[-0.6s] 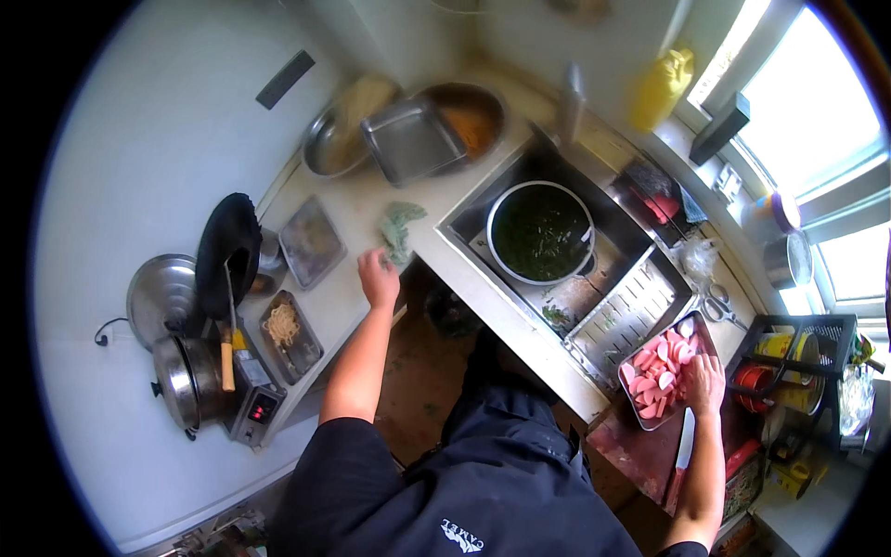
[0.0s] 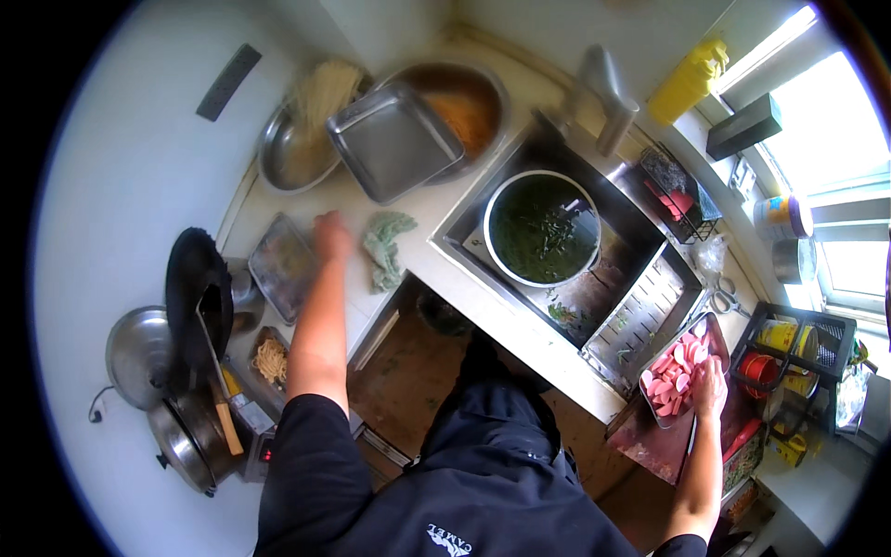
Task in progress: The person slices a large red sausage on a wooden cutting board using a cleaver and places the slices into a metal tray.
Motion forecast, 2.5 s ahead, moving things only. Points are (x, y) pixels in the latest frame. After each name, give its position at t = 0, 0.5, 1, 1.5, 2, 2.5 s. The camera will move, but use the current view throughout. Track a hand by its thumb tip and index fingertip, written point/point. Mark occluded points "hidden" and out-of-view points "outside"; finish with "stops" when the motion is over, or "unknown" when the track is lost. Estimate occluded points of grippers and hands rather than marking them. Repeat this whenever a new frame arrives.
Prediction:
green cleaning cloth: (384, 245) (384, 245) (384, 245) (355, 218) (490, 229) (560, 54)
left hand: (336, 228)/(335, 214) (338, 235)/(333, 229) (398, 299)/(390, 290) (377, 238)/(359, 216) (477, 218)/(483, 200) (546, 61)/(559, 35)
right hand: (700, 369)/(707, 363) (662, 360)/(690, 351) outside (649, 435)/(647, 409) (634, 423)/(631, 404) (629, 419)/(622, 404)

